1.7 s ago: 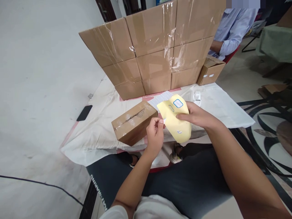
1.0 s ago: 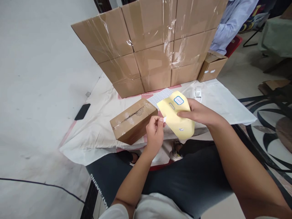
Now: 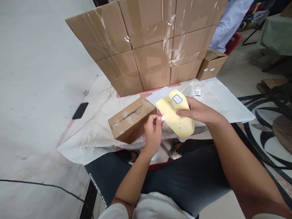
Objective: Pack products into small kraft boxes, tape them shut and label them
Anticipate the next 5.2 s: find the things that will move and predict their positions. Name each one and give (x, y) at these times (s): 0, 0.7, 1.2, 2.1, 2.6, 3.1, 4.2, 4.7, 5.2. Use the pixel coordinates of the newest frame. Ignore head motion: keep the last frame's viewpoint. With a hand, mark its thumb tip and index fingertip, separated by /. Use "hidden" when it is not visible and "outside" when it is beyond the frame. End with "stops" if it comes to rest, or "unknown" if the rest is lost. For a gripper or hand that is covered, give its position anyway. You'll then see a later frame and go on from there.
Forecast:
yellow label backing sheet: (177, 114) (177, 115) (178, 106) (161, 99) (168, 103) stops
small kraft box: (131, 120) (131, 120) (131, 120) (131, 120) (131, 120) (131, 120) (131, 120) (131, 120) (116, 116)
small white label: (163, 118) (159, 119) (165, 122) hidden hidden hidden (139, 113) stops
blue-bordered label: (177, 99) (177, 99) (181, 87) (161, 94) stops
blue-bordered label: (171, 105) (171, 104) (174, 93) (158, 99) stops
left hand: (159, 117)/(161, 122) (156, 119)/(158, 121) (161, 122)/(164, 121) (138, 113)/(134, 115) (120, 115)/(115, 116) (119, 118)/(117, 120) (122, 119)/(122, 121) (125, 119)/(125, 121) (127, 117)/(127, 120)
right hand: (176, 114)/(172, 108) (176, 113)/(173, 107) (175, 102)/(174, 98) (162, 106)/(164, 110) (149, 113)/(146, 113) (141, 110)/(137, 111) (141, 114)/(138, 114) (140, 114)/(137, 114) (142, 122)/(139, 118)

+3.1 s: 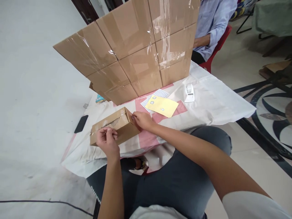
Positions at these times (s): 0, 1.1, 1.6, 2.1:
small kraft box: (115, 127) (115, 127) (115, 127) (109, 127)
left hand: (110, 128)/(109, 131) (114, 128)/(115, 130) (117, 128)/(118, 130) (120, 126)/(120, 129)
right hand: (134, 117)/(132, 118) (135, 121)/(132, 121) (135, 121)/(131, 121) (137, 128)/(133, 124)

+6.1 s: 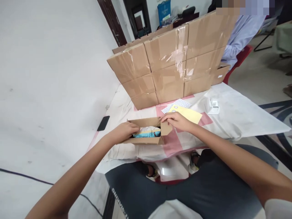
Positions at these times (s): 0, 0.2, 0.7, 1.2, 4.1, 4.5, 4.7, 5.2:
small kraft box: (146, 131) (145, 134) (148, 129) stops
strip of clear tape: hidden hidden hidden hidden (212, 107) (189, 115) (174, 121) (164, 134)
right hand: (168, 120)/(162, 124) (166, 120)/(160, 123) (167, 116)/(161, 113) (160, 122)/(157, 112) (213, 111)/(218, 110) unknown

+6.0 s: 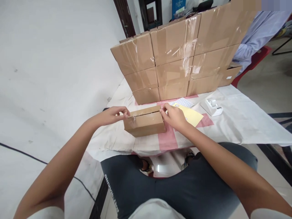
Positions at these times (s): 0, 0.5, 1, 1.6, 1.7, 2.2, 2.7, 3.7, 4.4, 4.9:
yellow label backing sheet: (190, 115) (190, 115) (190, 115) (190, 115) (187, 113) (178, 117) (179, 119) (189, 123) (189, 123) (195, 116)
blue-bordered label: (174, 110) (174, 110) (174, 110) (174, 110) (174, 110) (174, 109) (172, 109) (175, 116) hidden hidden
strip of clear tape: (144, 113) (147, 115) (148, 113) (143, 120) (143, 119) (142, 116) (141, 117) (139, 122) stops
left hand: (128, 116)/(127, 118) (136, 118)/(134, 111) (140, 114)/(140, 113) (137, 130)/(132, 116) (136, 127)/(131, 117) (138, 121)/(135, 115) (143, 111)/(143, 106) (174, 107)/(176, 110) (173, 112)/(175, 114) (151, 117)/(146, 109)
right hand: (161, 110)/(163, 111) (162, 112)/(162, 113) (161, 113)/(159, 112) (167, 119)/(165, 120) (173, 117)/(172, 115) (185, 118)/(188, 117) (184, 115)/(181, 113) (187, 115)/(191, 121) (175, 112)/(171, 111) (174, 111)/(172, 114)

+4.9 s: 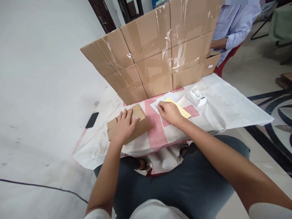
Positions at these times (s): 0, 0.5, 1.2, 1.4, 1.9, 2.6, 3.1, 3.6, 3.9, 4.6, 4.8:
yellow label backing sheet: (179, 109) (172, 111) (172, 111) (172, 111) (168, 111) (163, 116) (165, 121) (169, 112) (173, 110) stops
small kraft box: (130, 124) (128, 126) (126, 128) (125, 127) (125, 127) (121, 128) (121, 128) (121, 128) (121, 128) (124, 127) (124, 127)
blue-bordered label: hidden (164, 104) (164, 104) (164, 104) (164, 105) (156, 108) (153, 114) (144, 116) hidden hidden hidden
left hand: (136, 116)/(131, 109) (133, 123)/(132, 114) (133, 124)/(132, 114) (133, 124)/(131, 114) (133, 124)/(132, 114) (159, 124)/(156, 114) (154, 118)/(154, 117) (140, 118)/(142, 119) (140, 119)/(141, 120) unknown
right hand: (158, 106)/(158, 110) (149, 121)/(148, 121) (151, 126)/(150, 128) (155, 124)/(154, 125) (162, 110)/(168, 103) (158, 118)/(156, 112) (161, 128)/(153, 122) (158, 108)/(160, 93) (149, 115)/(151, 118) (148, 124)/(146, 125) (148, 124)/(146, 125)

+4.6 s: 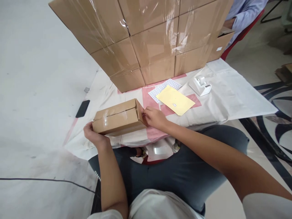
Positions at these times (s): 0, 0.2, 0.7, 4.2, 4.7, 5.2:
small kraft box: hidden hidden hidden (115, 55) (111, 52) (53, 69)
green product pouch: hidden hidden hidden (113, 71) (111, 74) (113, 84)
right hand: (146, 115)/(143, 115) (146, 114)/(143, 115) (147, 123)/(141, 116) (100, 64)/(104, 60) (102, 63)/(108, 62) (54, 75)/(53, 75)

